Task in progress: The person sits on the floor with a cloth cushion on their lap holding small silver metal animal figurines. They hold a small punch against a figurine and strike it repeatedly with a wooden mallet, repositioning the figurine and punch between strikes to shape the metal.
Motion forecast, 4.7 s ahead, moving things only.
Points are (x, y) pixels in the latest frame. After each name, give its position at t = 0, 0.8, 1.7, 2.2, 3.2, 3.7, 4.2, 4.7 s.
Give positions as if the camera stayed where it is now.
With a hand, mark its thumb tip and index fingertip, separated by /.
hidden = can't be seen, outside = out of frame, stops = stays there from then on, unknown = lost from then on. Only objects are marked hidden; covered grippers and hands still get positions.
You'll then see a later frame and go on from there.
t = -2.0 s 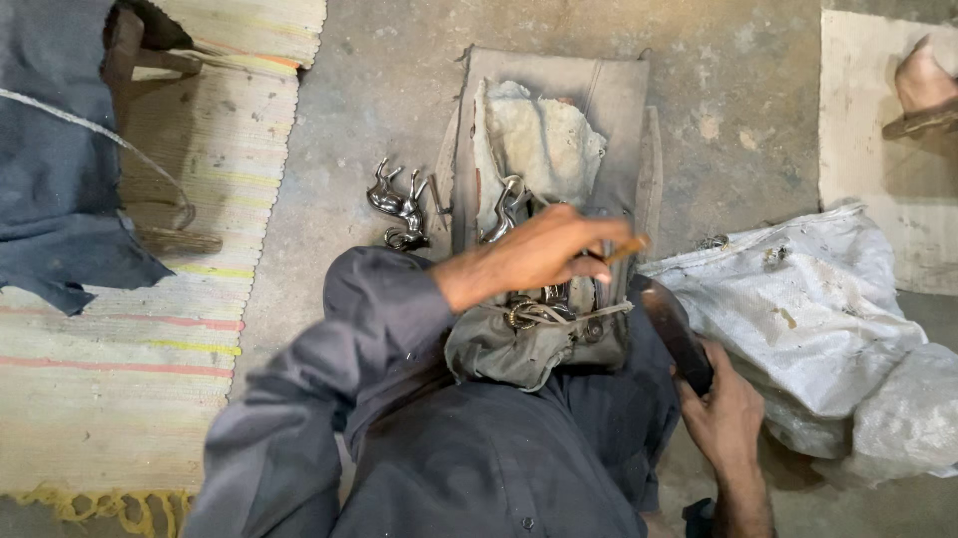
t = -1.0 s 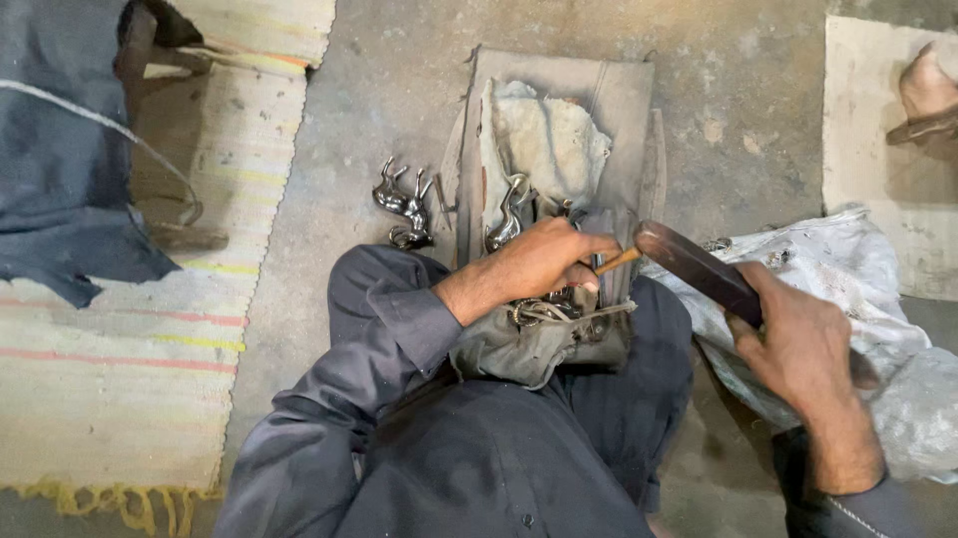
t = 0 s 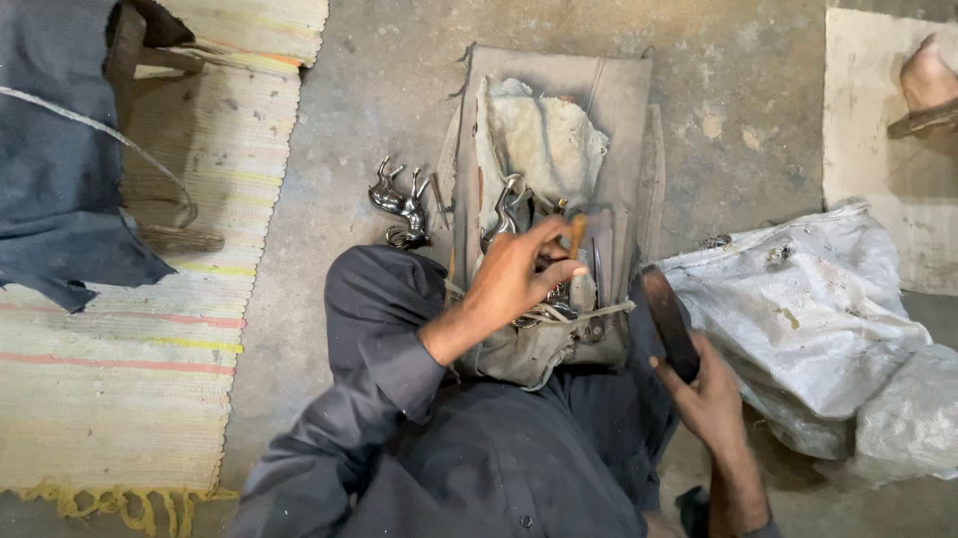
dark wooden mallet stick: (677, 338) (748, 230) (764, 299) (707, 227) (737, 240) (687, 406) hidden hidden
small orange-handled punch: (576, 241) (581, 247) (596, 243) (557, 247) (513, 248) (494, 284) (522, 291) (529, 271)
thin beige strap: (578, 317) (578, 317) (578, 317) (578, 317) (578, 317) (578, 317) (568, 304) (566, 301)
left hand: (585, 268)/(575, 228) (585, 274)/(574, 240) (595, 270)/(589, 242) (570, 271)/(551, 244) (541, 259)/(509, 261) (480, 296)/(496, 286) (515, 298)/(529, 276) (520, 284)/(531, 263)
right hand: (654, 362)/(673, 336) (727, 254)/(723, 212) (737, 311)/(735, 264) (683, 237)/(692, 201) (719, 260)/(719, 224) (657, 382)/(665, 392) (593, 302)/(599, 291) (603, 312)/(604, 303)

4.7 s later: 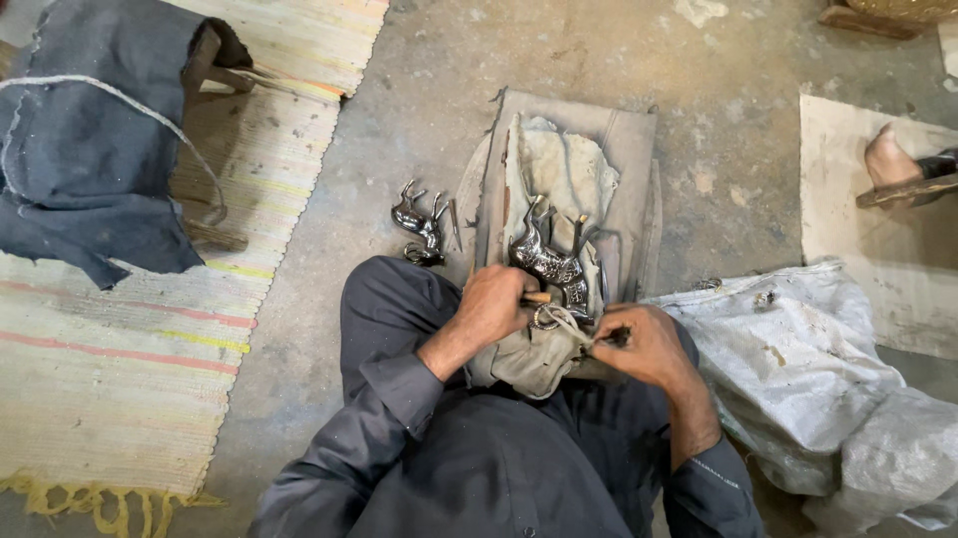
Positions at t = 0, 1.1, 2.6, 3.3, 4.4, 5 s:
small orange-handled punch: (533, 297) (514, 276) (517, 270) (538, 275) (533, 288) (499, 343)
engraved silver animal figurine: (551, 265) (551, 265) (547, 316) stops
pale worn cloth rag: (561, 179) (561, 179) (556, 201) (571, 186) stops
thin beige strap: (569, 324) (553, 279) (579, 284) (579, 284) (568, 305) (551, 361)
left hand: (524, 309)/(535, 290) (531, 283)/(527, 270) (535, 277)/(493, 230) (535, 268)/(542, 236) (551, 350)/(534, 297) (524, 352)/(506, 313)
right hand: (601, 342)/(602, 334) (586, 288)/(587, 260) (542, 327)/(553, 279) (548, 313)/(560, 273) (552, 357)/(586, 329) (551, 378)/(582, 348)

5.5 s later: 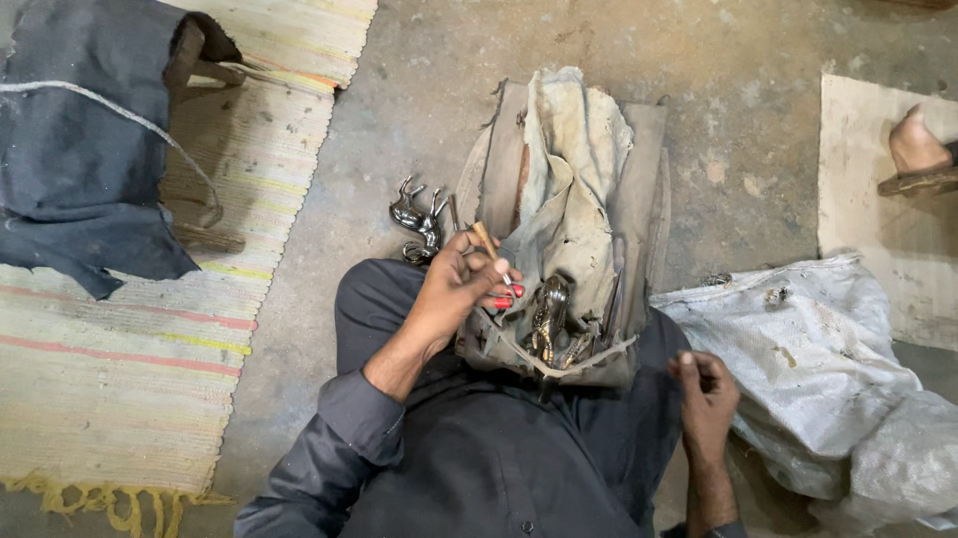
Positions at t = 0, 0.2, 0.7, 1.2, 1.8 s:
dark wooden mallet stick: hidden hidden hidden (748, 342) (722, 247)
small orange-handled punch: (491, 250) (507, 264) (535, 275) (551, 289) (556, 289)
left hand: (501, 267)/(500, 249) (520, 285)/(517, 262) (545, 299)/(543, 270) (557, 313)/(556, 280) (561, 316)/(552, 284)
right hand: (683, 347)/(678, 344) (678, 392)/(690, 388) (644, 417)/(638, 417) (725, 361)/(724, 341) (709, 270)/(697, 241)

